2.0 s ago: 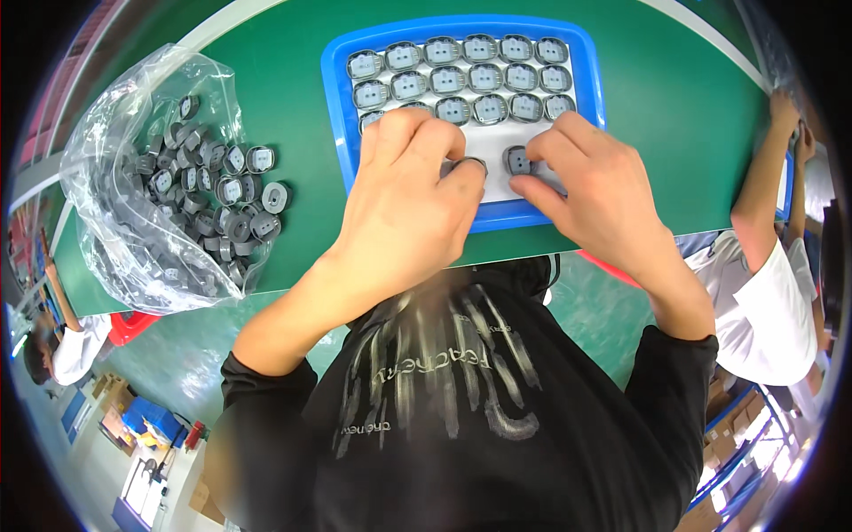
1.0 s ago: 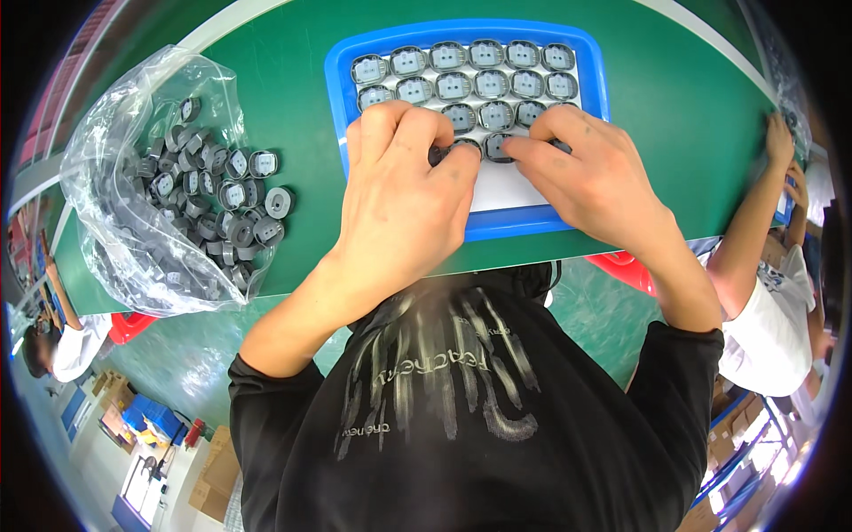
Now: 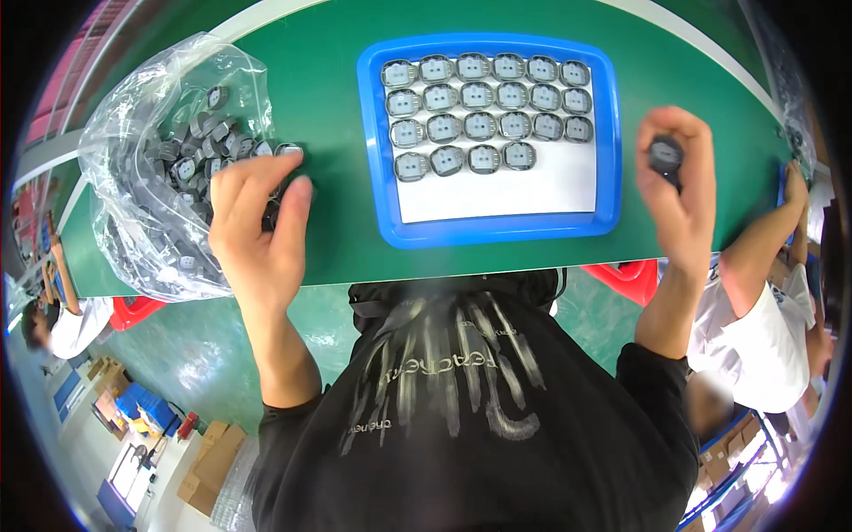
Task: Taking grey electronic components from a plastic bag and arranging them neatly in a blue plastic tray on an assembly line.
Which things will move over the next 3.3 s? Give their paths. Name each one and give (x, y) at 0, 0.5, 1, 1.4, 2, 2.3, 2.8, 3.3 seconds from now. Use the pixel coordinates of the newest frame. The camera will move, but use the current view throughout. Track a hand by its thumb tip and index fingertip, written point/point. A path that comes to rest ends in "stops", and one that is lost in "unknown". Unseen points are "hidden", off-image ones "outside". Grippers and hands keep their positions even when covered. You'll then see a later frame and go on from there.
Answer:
grey electronic component: (664, 154) (631, 141) (636, 150) (606, 171) (464, 200) (454, 194) (447, 189) (452, 195)
grey electronic component: hidden (308, 165) (312, 150) (332, 162) (390, 202) (424, 205) (423, 197) (416, 201)
left hand: (303, 186)/(298, 160) (318, 175)/(309, 153) (311, 172)/(314, 148) (318, 187)/(319, 173) (374, 225)/(383, 215) (406, 226)/(413, 209) (411, 216)/(412, 199) (297, 225)/(291, 192)
right hand: (644, 165)/(650, 109) (633, 156)/(633, 124) (637, 163)/(642, 151) (613, 190)/(617, 173) (491, 224)/(483, 213) (482, 217)/(470, 203) (479, 213)/(467, 198) (686, 144)/(653, 107)

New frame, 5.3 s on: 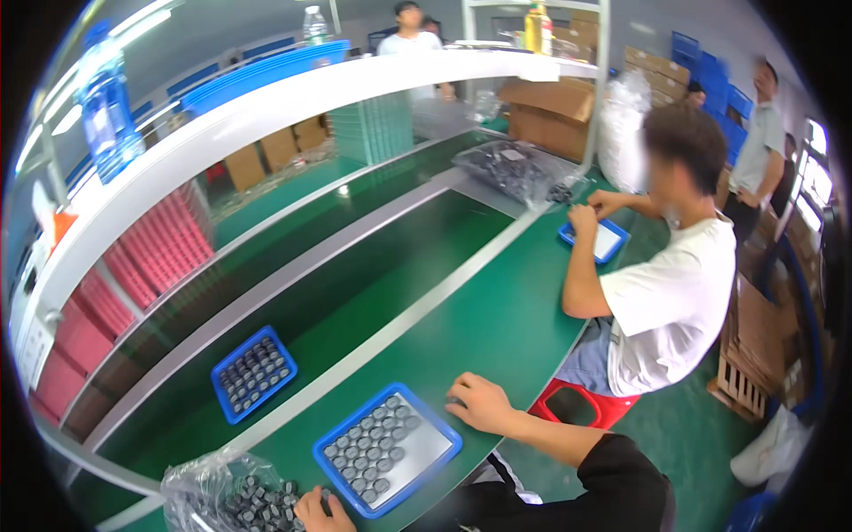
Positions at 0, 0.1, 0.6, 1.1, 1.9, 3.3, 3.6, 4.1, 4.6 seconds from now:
grey electronic component: hidden hidden (446, 394) (449, 389) (453, 381) (421, 423) stops
grey electronic component: (325, 496) (324, 498) hidden hidden (343, 486) (408, 434) stops
grey electronic component: hidden hidden hidden hidden hidden hidden (480, 359) (476, 367) (468, 379)
left hand: (332, 495)/(319, 488) (329, 497)/(319, 494) (343, 506)/(334, 496) (353, 502)/(347, 496) (353, 499)/(344, 487) (395, 456)/(388, 446) (304, 502)/(289, 493) (260, 518)/(256, 516) (333, 503)/(325, 492)
right hand: (449, 408)/(452, 397) (450, 404)/(448, 395) (446, 404)/(444, 395) (457, 402)/(455, 397) (467, 383)/(462, 378) (453, 397)/(438, 389) (471, 361)/(465, 351) (480, 377)/(465, 362) (482, 384)/(466, 371)

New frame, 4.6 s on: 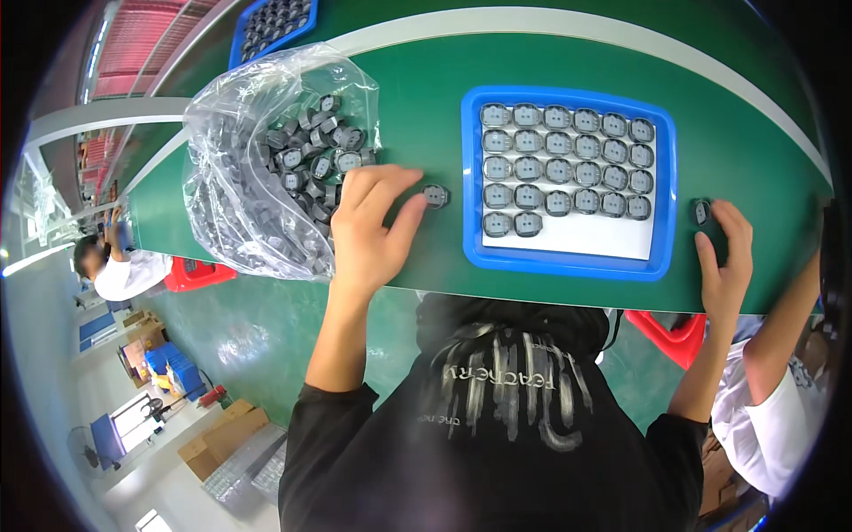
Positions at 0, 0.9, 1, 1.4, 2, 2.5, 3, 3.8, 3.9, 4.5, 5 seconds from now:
grey electronic component: (702, 211) (689, 229) (692, 232) (677, 228) (573, 223) hidden hidden hidden hidden (585, 223) (578, 224)
grey electronic component: (435, 196) (432, 190) (438, 190) (557, 229) (554, 226) stops
left hand: (418, 200)/(419, 178) (426, 208)/(432, 193) (430, 208)/(434, 192) (543, 244)/(561, 230) (537, 243)/(548, 231) (453, 226)/(450, 215) (462, 232)/(453, 208) (505, 235)/(515, 166) (506, 230)/(526, 163) (485, 236)/(506, 162) (452, 227)/(455, 160)
right hand: (705, 236)/(711, 205) (695, 248)/(699, 235) (696, 251)/(700, 237) (685, 249)/(690, 238) (585, 248)/(594, 238) (579, 228)/(569, 214) (573, 235)/(565, 208) (572, 246)/(566, 230) (573, 245)/(569, 230) (597, 248)/(594, 236) (592, 246)/(587, 232)

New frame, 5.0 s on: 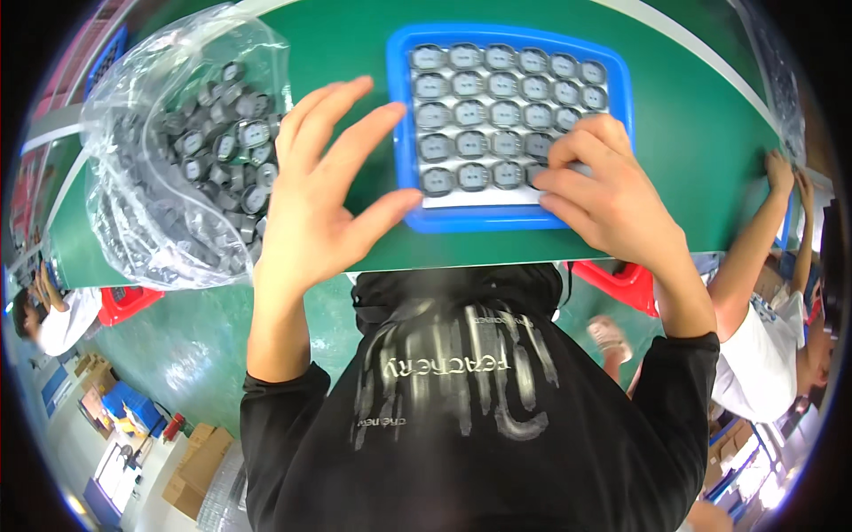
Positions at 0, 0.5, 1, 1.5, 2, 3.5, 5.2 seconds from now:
blue plastic tray: (511, 128) (511, 128) (511, 128) (511, 128) (511, 128) (529, 85) hidden
grey electronic component: hidden hidden (334, 148) (374, 148) (576, 182) hidden hidden
grey electronic component: hidden hidden (659, 91) (643, 175) (614, 193) hidden hidden
left hand: (395, 192)/(397, 111) (278, 149)/(264, 125) (327, 174)/(313, 155) (372, 173)/(374, 155) (559, 201)/(570, 194) (470, 92)/(407, 43) unknown
right hand: (557, 198)/(552, 183) (296, 131)/(295, 106) (657, 103)/(661, 69) (638, 184)/(647, 160) (624, 212)/(633, 200) (623, 110)/(619, 89) unknown

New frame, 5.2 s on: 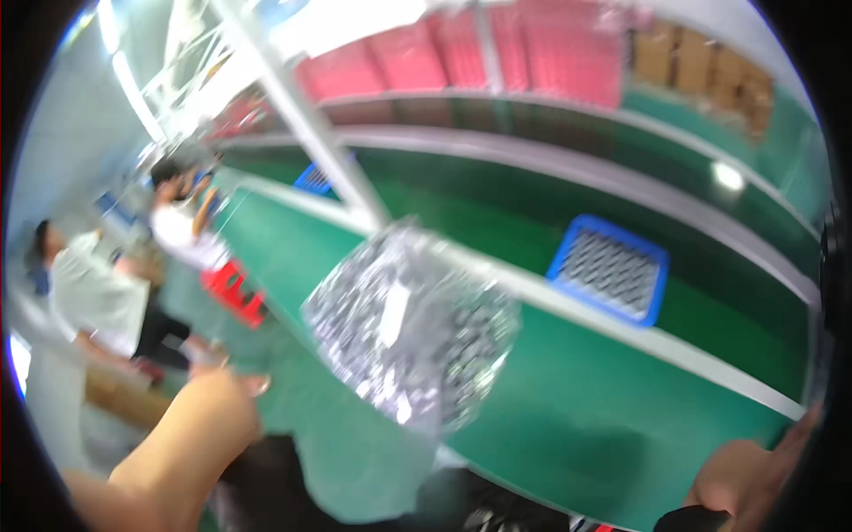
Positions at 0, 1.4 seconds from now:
blue plastic tray: (608, 270) (560, 247)
left hand: (292, 496)/(302, 462) (592, 505)/(596, 499)

